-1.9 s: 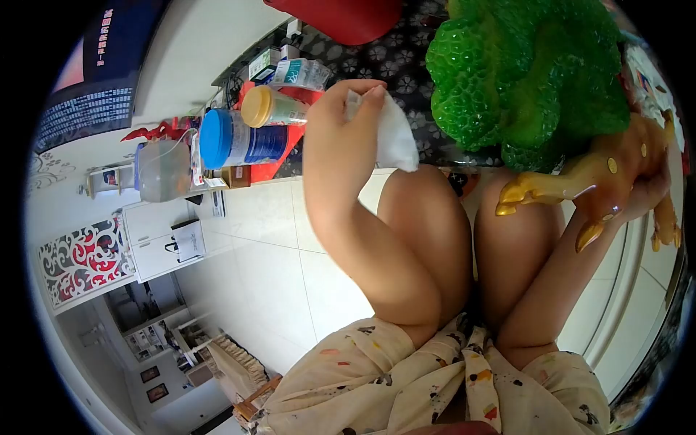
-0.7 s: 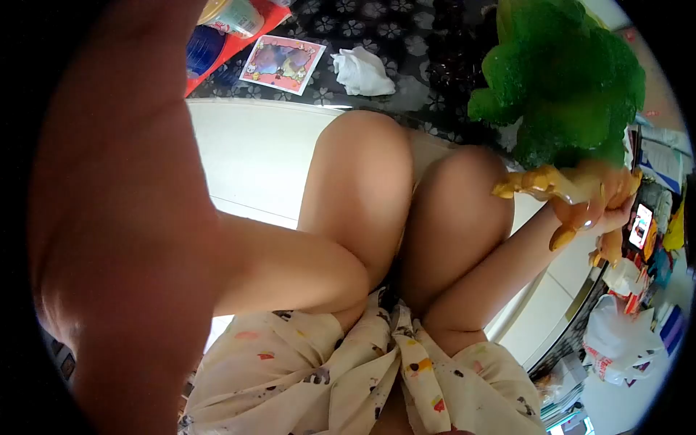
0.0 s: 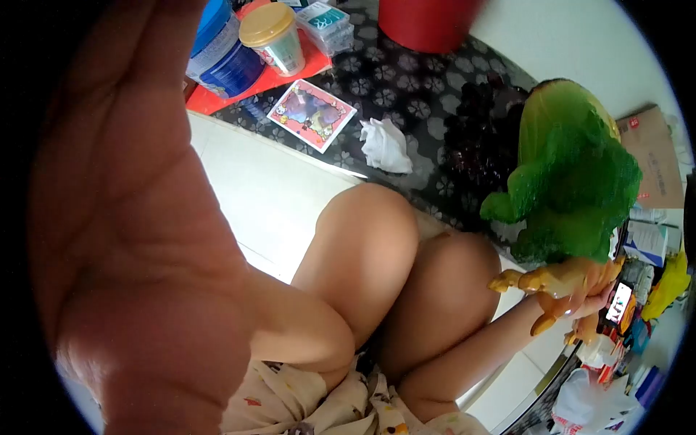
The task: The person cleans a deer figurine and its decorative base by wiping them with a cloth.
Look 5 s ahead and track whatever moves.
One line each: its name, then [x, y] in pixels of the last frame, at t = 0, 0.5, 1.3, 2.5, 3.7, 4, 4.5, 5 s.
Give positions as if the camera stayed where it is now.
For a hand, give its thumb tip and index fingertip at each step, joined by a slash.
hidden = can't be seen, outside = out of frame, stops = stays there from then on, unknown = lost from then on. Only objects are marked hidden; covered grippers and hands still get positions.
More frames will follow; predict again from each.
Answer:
white cloth: [385, 146] [385, 146] [385, 146] [385, 146] [554, 142] [548, 155] [538, 160] [533, 189]
left hand: [425, 234]/[454, 206] [249, 209]/[395, 137] outside [392, 101]/[375, 96] [550, 122]/[544, 93] [547, 138]/[543, 106] [523, 175]/[525, 146] [509, 187]/[525, 174]
right hand: [612, 285]/[616, 268] [604, 293]/[612, 266] [609, 289]/[608, 250] [614, 287]/[612, 255] [608, 288]/[606, 263] stops

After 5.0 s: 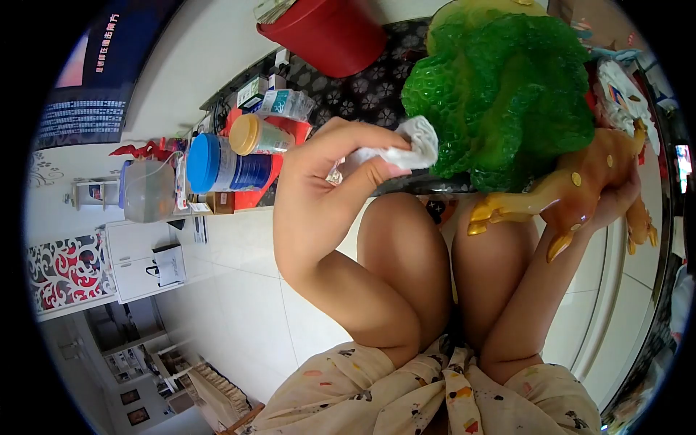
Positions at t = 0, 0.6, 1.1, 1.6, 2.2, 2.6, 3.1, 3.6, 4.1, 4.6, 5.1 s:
white cloth: [408, 148] [408, 128] [412, 135] [337, 145] [399, 140] [381, 131] [349, 100] [320, 84] [314, 51] [304, 73] hidden
golden deer figurine on green cabbage: [583, 172] [582, 167] [582, 167] [582, 166] [582, 165] [582, 160] [597, 114] [527, 26] outside outside outside
left hand: [394, 160]/[396, 142] [429, 134]/[402, 130] [430, 150]/[421, 147] [356, 148]/[341, 135] [435, 152]/[417, 134] [415, 128]/[404, 141] [368, 73]/[376, 84] [329, 65]/[343, 61] [321, 30]/[337, 38] [306, 54]/[324, 62] unknown
right hand: [635, 162]/[618, 132] [637, 164]/[610, 122] [637, 165]/[611, 122] [638, 167]/[613, 124] [639, 162]/[609, 118] [652, 159]/[615, 111] unknown

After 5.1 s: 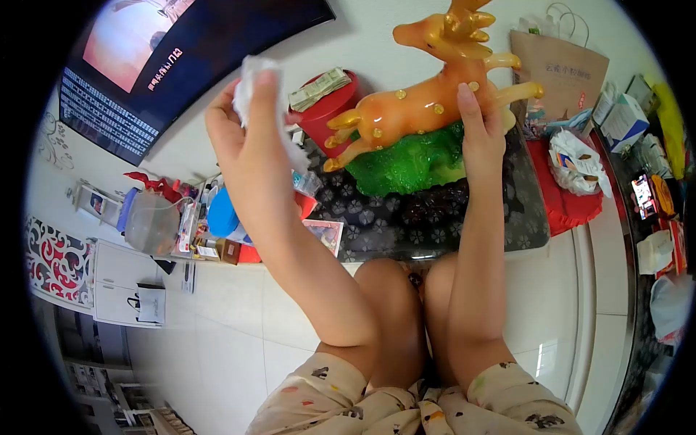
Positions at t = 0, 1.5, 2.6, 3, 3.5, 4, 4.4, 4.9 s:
white cloth: [261, 92] [424, 85] [422, 37] [436, 57] [399, 41] [340, 110] [312, 114] [357, 64]
golden deer figurine on green cabbage: [422, 113] [455, 98] [466, 97] [477, 98] [454, 108] [418, 124] [417, 124] [427, 122]
left hand: [263, 72]/[256, 89] [428, 87]/[421, 73] [422, 70]/[419, 45] [425, 92]/[436, 64] [390, 80]/[388, 44] [317, 101]/[322, 90] [281, 100]/[307, 89] [357, 69]/[354, 61]
right hand: [459, 84]/[463, 69] [516, 96]/[486, 77] [512, 92]/[480, 70] [514, 96]/[480, 76] [490, 94]/[463, 75] [490, 90]/[477, 77] stops

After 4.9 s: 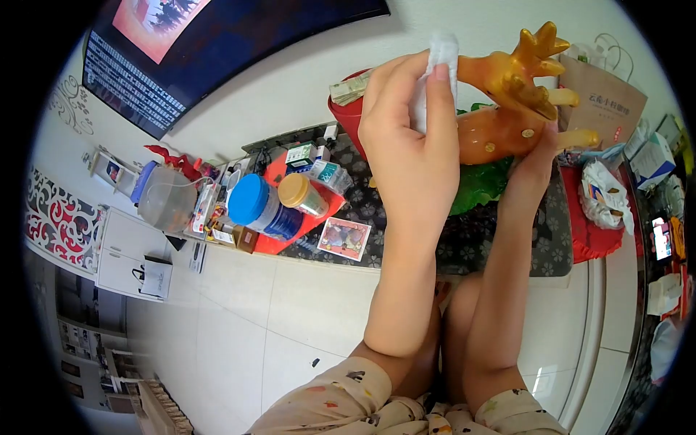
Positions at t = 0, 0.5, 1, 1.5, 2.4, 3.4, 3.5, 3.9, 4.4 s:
white cloth: [437, 67] [463, 53] [412, 57] [423, 69] [587, 147] [582, 155] [579, 156] [604, 170] [586, 211]
golden deer figurine on green cabbage: [484, 139] [501, 138] [477, 142] [474, 148] [568, 194] [540, 195] [535, 196] [552, 200] [497, 228]
left hand: [440, 73]/[432, 63] [456, 77]/[458, 57] [408, 65]/[398, 56] [411, 69]/[423, 64] [560, 148]/[567, 133] [546, 146]/[555, 130] [548, 150]/[555, 136] [558, 151]/[581, 136] [553, 173]/[562, 174]
right hand: [556, 120]/[533, 103] [558, 120]/[530, 101] [546, 117]/[517, 100] [545, 126]/[529, 107] [592, 139]/[572, 120] [591, 144]/[554, 129] [590, 142]/[549, 130] [613, 153]/[576, 132] [562, 141]/[538, 126]

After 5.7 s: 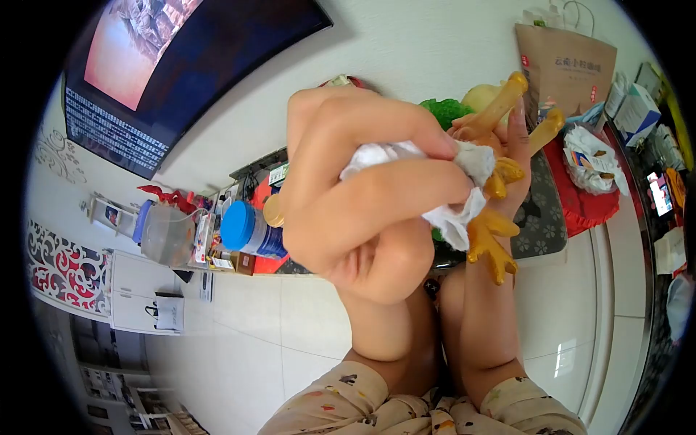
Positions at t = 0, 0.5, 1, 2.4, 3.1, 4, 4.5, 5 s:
white cloth: [457, 190] [482, 217] [502, 197] [436, 189] [322, 95] [335, 112] [337, 140] [366, 172]
golden deer figurine on green cabbage: [492, 163] [499, 138] [487, 143] [456, 165] [459, 170] [456, 170] [459, 166] [460, 161]
left hand: [426, 206]/[443, 172] [488, 253]/[528, 191] [462, 220]/[493, 185] [418, 167]/[407, 176] [346, 103]/[289, 70] [259, 120]/[276, 82] [289, 125]/[279, 91] [278, 152]/[327, 102]
right hand: [521, 111]/[471, 120] [542, 117]/[494, 118] [532, 113]/[482, 120] [492, 104]/[450, 120] [506, 110]/[460, 121] [497, 113]/[462, 117] [513, 112]/[457, 123] [508, 110]/[459, 123]

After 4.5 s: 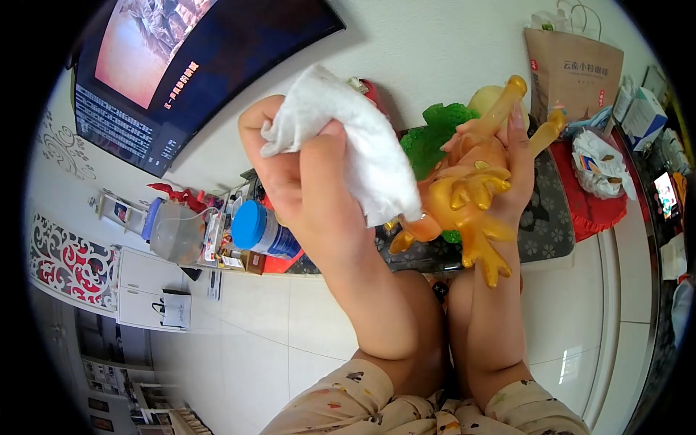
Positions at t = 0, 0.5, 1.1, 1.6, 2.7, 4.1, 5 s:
white cloth: [353, 141] [383, 172] [449, 137] [473, 250] [455, 236] [461, 225] [384, 109]
golden deer figurine on green cabbage: [470, 169] [470, 164] [465, 167] [466, 173] [464, 167] [461, 168] [486, 165]
left hand: [308, 126]/[297, 93] [302, 150]/[345, 104] [433, 125]/[470, 86] [469, 247]/[503, 203] [442, 225]/[505, 202] [408, 226]/[473, 207] [388, 123]/[410, 100]
right hand: [522, 116]/[468, 127] [517, 114]/[470, 127] [503, 113]/[468, 123] [501, 110]/[467, 129] [500, 110]/[464, 125] [491, 111]/[459, 132] [533, 118]/[494, 119]

